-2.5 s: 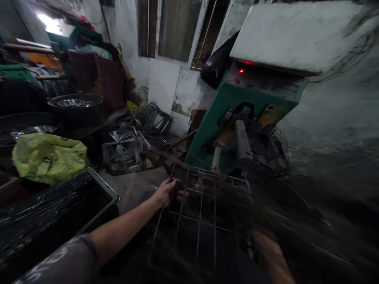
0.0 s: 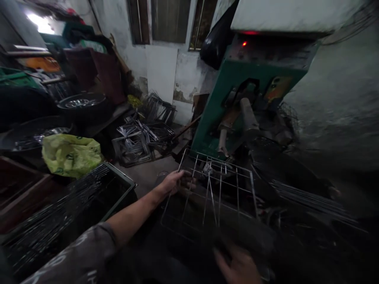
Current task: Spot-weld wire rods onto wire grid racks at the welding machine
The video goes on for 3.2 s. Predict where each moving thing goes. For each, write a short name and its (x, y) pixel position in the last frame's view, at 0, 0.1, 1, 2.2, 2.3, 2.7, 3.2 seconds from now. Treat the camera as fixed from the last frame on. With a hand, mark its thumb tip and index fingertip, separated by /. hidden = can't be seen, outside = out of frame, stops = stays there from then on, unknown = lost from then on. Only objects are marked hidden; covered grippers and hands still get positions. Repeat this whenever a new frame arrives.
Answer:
wire grid rack: (210, 201) (212, 198) (216, 198) (218, 197) (219, 193) (223, 188) (225, 180)
metal pliers: hidden hidden hidden (212, 230) (213, 227) (217, 215) hidden
left hand: (185, 171)/(190, 174) (184, 171)/(190, 174) (186, 172)/(191, 175) (188, 170)/(190, 174) (188, 169)/(190, 173) (194, 161)/(196, 165) (197, 156)/(199, 161)

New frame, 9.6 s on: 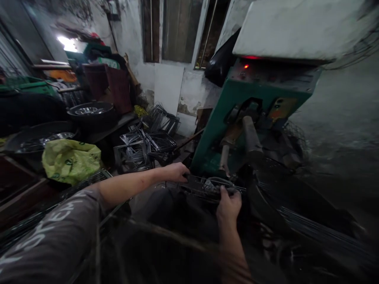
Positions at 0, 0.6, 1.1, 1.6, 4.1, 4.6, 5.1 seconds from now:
wire grid rack: (212, 186) (212, 183) (213, 181) (217, 178) (234, 197) (242, 197) hidden
left hand: (185, 181)/(187, 180) (189, 179)/(190, 179) (191, 179)/(192, 179) (194, 179)/(194, 179) (205, 192)/(207, 193) (210, 196)/(209, 195) unknown
right hand: (223, 186)/(227, 190) (224, 181)/(229, 186) (226, 178)/(230, 182) unknown

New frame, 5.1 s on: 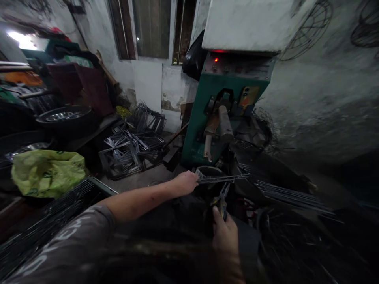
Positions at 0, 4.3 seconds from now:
metal pliers: (221, 202) (213, 180)
right hand: (214, 205)/(213, 204) (209, 186)/(207, 184)

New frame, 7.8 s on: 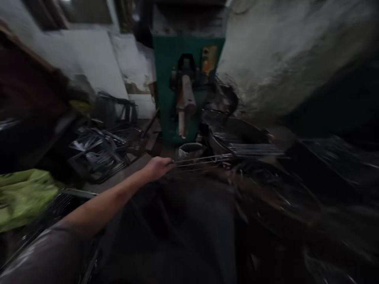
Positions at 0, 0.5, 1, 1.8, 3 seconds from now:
wire grid rack: (201, 163) (193, 157) (193, 151) (193, 143) (191, 134)
left hand: (173, 165)/(168, 168) (167, 163)/(164, 165) (171, 160)/(169, 162) (169, 153)/(167, 158) (175, 144)/(172, 149)

